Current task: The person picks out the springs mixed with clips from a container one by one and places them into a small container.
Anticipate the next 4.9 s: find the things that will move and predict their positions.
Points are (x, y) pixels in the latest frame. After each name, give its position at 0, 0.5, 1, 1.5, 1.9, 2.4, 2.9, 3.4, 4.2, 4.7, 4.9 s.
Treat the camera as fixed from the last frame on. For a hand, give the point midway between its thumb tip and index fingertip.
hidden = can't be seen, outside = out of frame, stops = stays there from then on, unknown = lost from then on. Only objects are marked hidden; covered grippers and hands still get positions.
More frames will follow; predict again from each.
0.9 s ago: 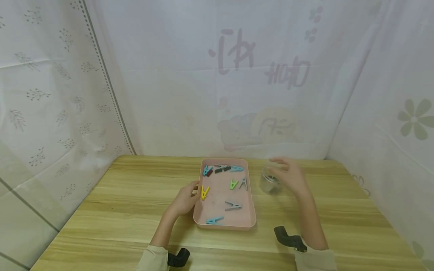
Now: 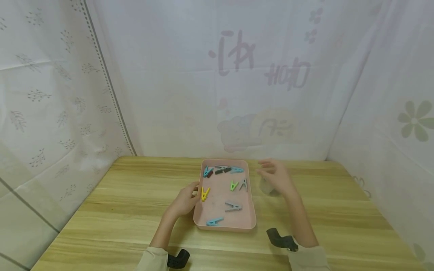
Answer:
right hand: (266, 167) (262, 164) (252, 163) (246, 164) (242, 167) (239, 169) (237, 170) (237, 171) (235, 174) (233, 172) (233, 170)

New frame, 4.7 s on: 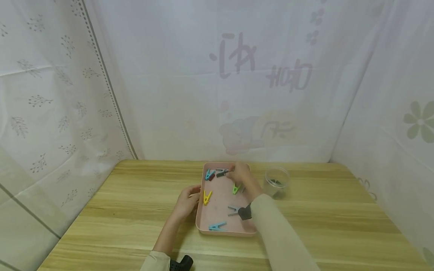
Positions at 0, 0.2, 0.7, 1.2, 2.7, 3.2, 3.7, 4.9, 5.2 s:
small black spring: (227, 171) (226, 170) (225, 168) (226, 166) (230, 165) (233, 167) (235, 170) (244, 178) (246, 179)
right hand: (235, 174) (235, 173) (235, 170) (236, 168) (240, 168) (243, 170) (246, 173) (253, 181) (254, 182)

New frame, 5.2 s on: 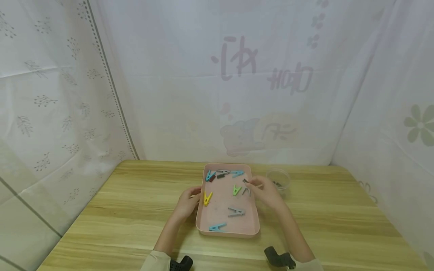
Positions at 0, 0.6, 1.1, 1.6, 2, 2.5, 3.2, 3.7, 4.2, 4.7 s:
small black spring: (245, 181) (248, 179) (251, 177) (254, 176) (257, 175) (263, 174) (270, 174) (275, 175) (277, 175) (279, 175)
right hand: (254, 184) (258, 183) (260, 181) (263, 179) (267, 178) (273, 177) (278, 176) (284, 178) (287, 179) (289, 179)

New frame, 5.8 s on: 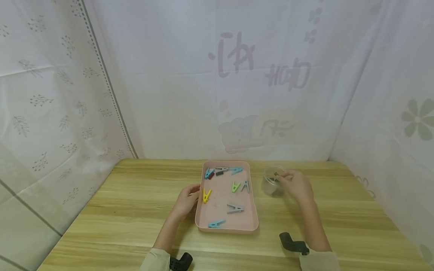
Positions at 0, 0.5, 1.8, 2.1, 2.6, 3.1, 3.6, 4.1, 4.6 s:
right hand: (287, 178) (288, 176) (281, 171) (277, 170) (268, 171) (262, 173) (258, 173) (254, 172) (249, 172)

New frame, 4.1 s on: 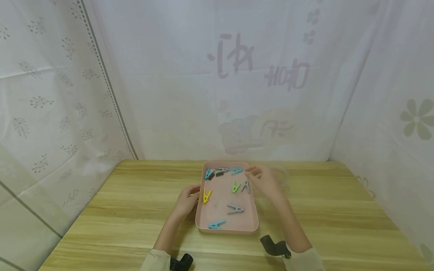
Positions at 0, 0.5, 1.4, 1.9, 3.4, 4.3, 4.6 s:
right hand: (254, 172) (249, 173) (241, 170) (237, 170) (231, 173) stops

